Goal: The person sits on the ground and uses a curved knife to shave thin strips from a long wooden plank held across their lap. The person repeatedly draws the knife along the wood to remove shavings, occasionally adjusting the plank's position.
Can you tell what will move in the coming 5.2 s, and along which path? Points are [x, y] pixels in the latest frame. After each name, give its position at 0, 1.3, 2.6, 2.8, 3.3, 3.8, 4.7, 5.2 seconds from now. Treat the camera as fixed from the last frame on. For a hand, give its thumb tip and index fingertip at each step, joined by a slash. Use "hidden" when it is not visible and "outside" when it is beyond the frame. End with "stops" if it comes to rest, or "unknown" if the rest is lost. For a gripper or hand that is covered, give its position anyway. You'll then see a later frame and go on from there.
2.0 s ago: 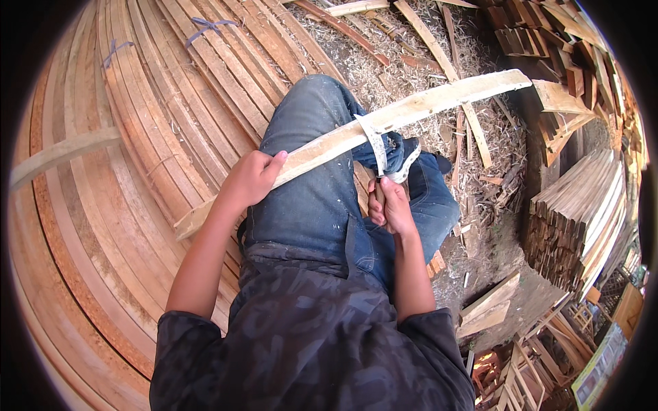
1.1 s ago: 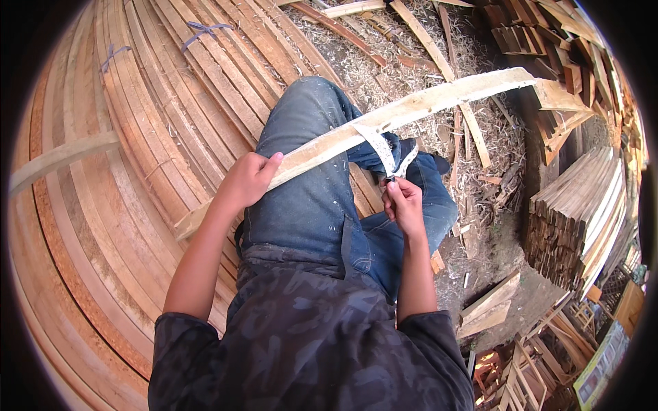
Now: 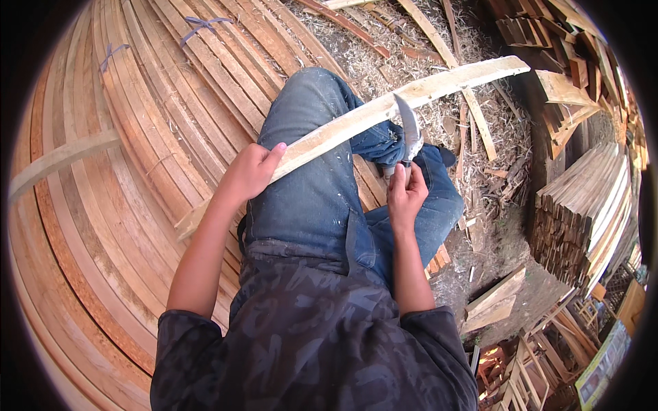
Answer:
long pale wooden plank: [352, 122] [351, 123] [352, 122] [349, 124] [345, 124] [339, 128] [332, 132] [325, 133]
curved knife: [411, 146] [372, 155] [422, 140] [400, 157] [399, 143] [428, 142] [449, 132] [374, 142]
left hand: [283, 147]/[261, 176] [281, 146]/[260, 176] [275, 145]/[257, 175] [274, 143]/[256, 173] [280, 141]/[264, 173] [281, 141]/[267, 174] [286, 140]/[276, 174] [281, 139]/[270, 175]
right hand: [405, 163]/[400, 161] [375, 175]/[367, 176] [417, 159]/[409, 158] [392, 176]/[396, 173] [393, 164]/[402, 158] [407, 162]/[421, 160] [432, 147]/[442, 149] [370, 158]/[384, 156]

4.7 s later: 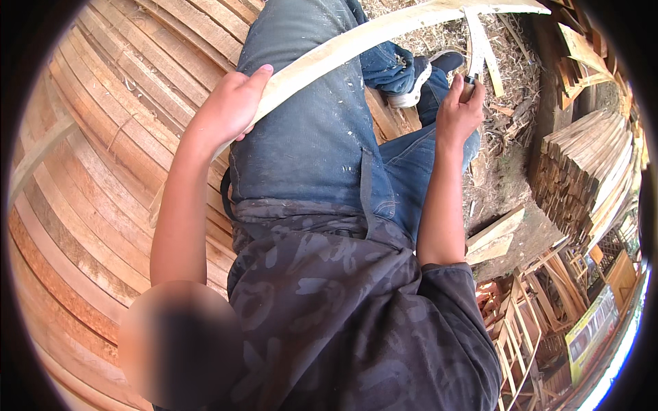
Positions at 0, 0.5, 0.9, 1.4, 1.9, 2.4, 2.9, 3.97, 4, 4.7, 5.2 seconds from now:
long pale wooden plank: [334, 51] [325, 53] [324, 49] [325, 50] [322, 48] [320, 48] [326, 48] [321, 56] [320, 55] [319, 55] [319, 69]
curved knife: [476, 62] [387, 64] [434, 53] [392, 65] [430, 47] [404, 54] [426, 52] [378, 89] [377, 89] [475, 70] [397, 70]
left hand: [272, 65]/[263, 111] [265, 66]/[255, 113] [269, 64]/[257, 109] [268, 62]/[252, 107] [271, 60]/[256, 102] [269, 62]/[255, 103] [272, 59]/[261, 99] [268, 66]/[249, 115] [267, 66]/[250, 116] [252, 75]/[222, 118] [254, 95]/[229, 138]
right hand: [456, 75]/[466, 80] [384, 83]/[399, 82] [425, 70]/[434, 79] [387, 83]/[402, 86] [417, 64]/[426, 77] [402, 72]/[415, 78] [412, 69]/[423, 76] [379, 106]/[387, 117] [378, 107]/[386, 118] [465, 80]/[460, 103] [391, 88]/[409, 106]

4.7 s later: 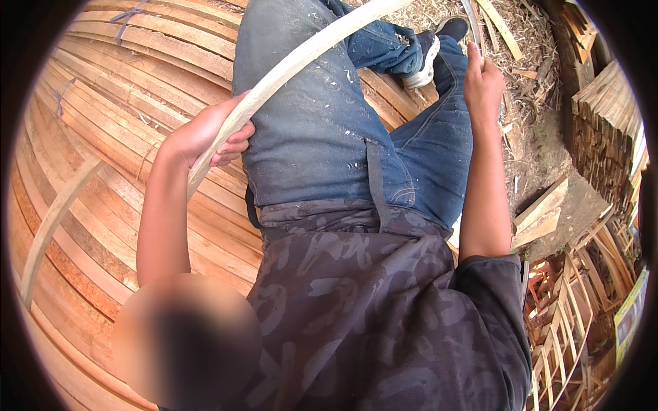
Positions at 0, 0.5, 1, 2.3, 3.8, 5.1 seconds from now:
long pale wooden plank: [303, 54] [308, 68] [305, 69] [303, 67] [299, 67] [311, 71]
curved knife: [475, 31] [390, 49] [416, 31] [402, 32] [358, 47] [408, 20]
left hand: [247, 89]/[225, 135] [253, 106]/[235, 152] [259, 102]/[241, 146] [260, 101]/[242, 144] [278, 139]/[255, 154] [298, 134]/[276, 158]
right hand: [467, 44]/[470, 70] [388, 69]/[415, 84] [412, 46]/[438, 60] [401, 53]/[431, 67] [354, 60]/[389, 72] [399, 27]/[427, 47]

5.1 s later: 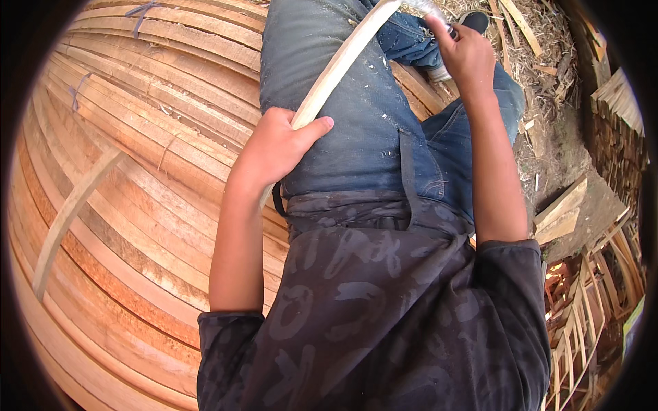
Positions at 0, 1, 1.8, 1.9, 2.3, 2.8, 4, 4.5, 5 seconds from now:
long pale wooden plank: [341, 61] [329, 66] [342, 61] [350, 62] stops
curved knife: [434, 13] [397, 31] [418, 35] [418, 55] [413, 52] [456, 7] [459, 15] [436, 17] [470, 27]
left hand: [329, 123]/[306, 147] [324, 116]/[294, 144] [333, 118]/[304, 146] [341, 122]/[313, 144] [339, 124]/[305, 140] [344, 125]/[305, 143] [348, 121]/[311, 136] stops
right hand: [425, 20]/[453, 41] [391, 41]/[423, 41] [414, 48]/[433, 67] [411, 67]/[427, 82] [405, 66]/[437, 78] [453, 18]/[479, 44] [454, 29]/[480, 57] [430, 32]/[463, 34] [470, 46]/[487, 77]

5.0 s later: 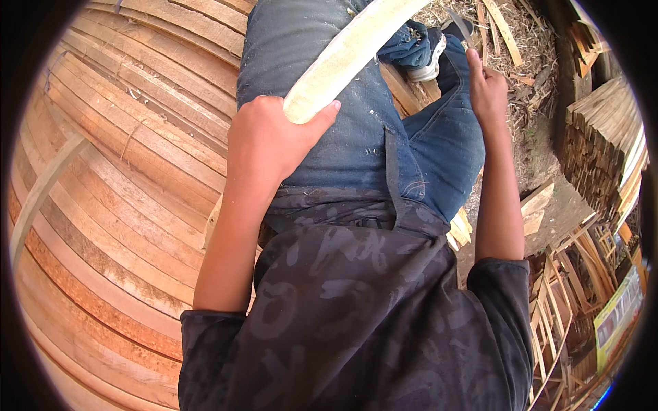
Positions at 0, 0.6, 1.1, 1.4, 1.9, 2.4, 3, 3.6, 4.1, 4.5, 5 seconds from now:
long pale wooden plank: [347, 51] [344, 51] [345, 53] [345, 46] [347, 48] [342, 49] [339, 43] [341, 44] [336, 30] [341, 37] [335, 23]
curved knife: [465, 34] [433, 21] [468, 50] [425, 25] [447, 19] [454, 33] [442, 7] [469, 31] [464, 0] [473, 20] outside
left hand: [332, 109]/[293, 123] [331, 106]/[294, 121] [327, 106]/[298, 122] [325, 106]/[296, 124] [329, 105]/[296, 125] [320, 100]/[289, 130] [328, 87]/[291, 123] [315, 84]/[268, 113] [304, 69]/[265, 108] [301, 71]/[272, 108] [289, 50]/[257, 107]
right hand: [462, 51]/[472, 83] [430, 32]/[460, 40] [465, 67]/[470, 98] [419, 37]/[448, 57] [440, 27]/[468, 38] [447, 45]/[464, 75] [437, 17]/[462, 22] [461, 40]/[474, 61] [456, 3]/[474, 27] [465, 28]/[477, 52] outside/[475, 25]

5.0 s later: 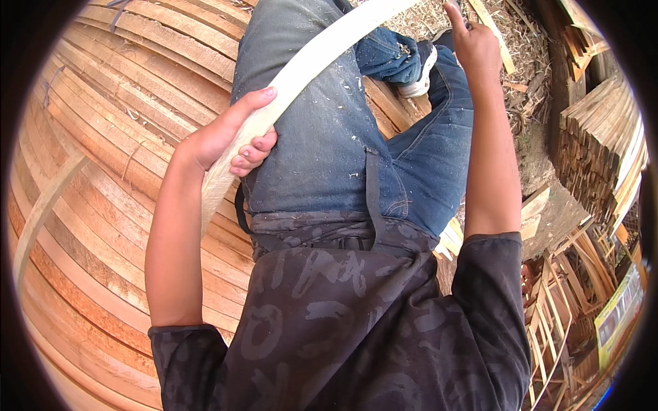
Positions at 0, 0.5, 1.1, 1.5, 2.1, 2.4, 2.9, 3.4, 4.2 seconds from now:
long pale wooden plank: [317, 54] [316, 58] [375, 7] outside [376, 11] [380, 4] [386, 0] [401, 3] outside
curved knife: [453, 5] [402, 33] [489, 132] [454, 93] [399, 88] [392, 90] [386, 86] [391, 96] [404, 82]
left hand: [274, 84]/[247, 141] [269, 86]/[245, 147] [243, 84]/[234, 152] [248, 128]/[242, 144] [236, 137]/[234, 143] [256, 143]/[249, 143] [261, 141]/[253, 142] [277, 136]/[266, 141] [273, 141]/[263, 149]
right hand: [439, 10]/[460, 38] [398, 47]/[424, 72] [476, 119]/[476, 140] [447, 97]/[445, 115] [397, 100]/[402, 101] [389, 103]/[396, 103] [383, 100]/[391, 100] [386, 109]/[395, 110] [392, 91]/[391, 104]

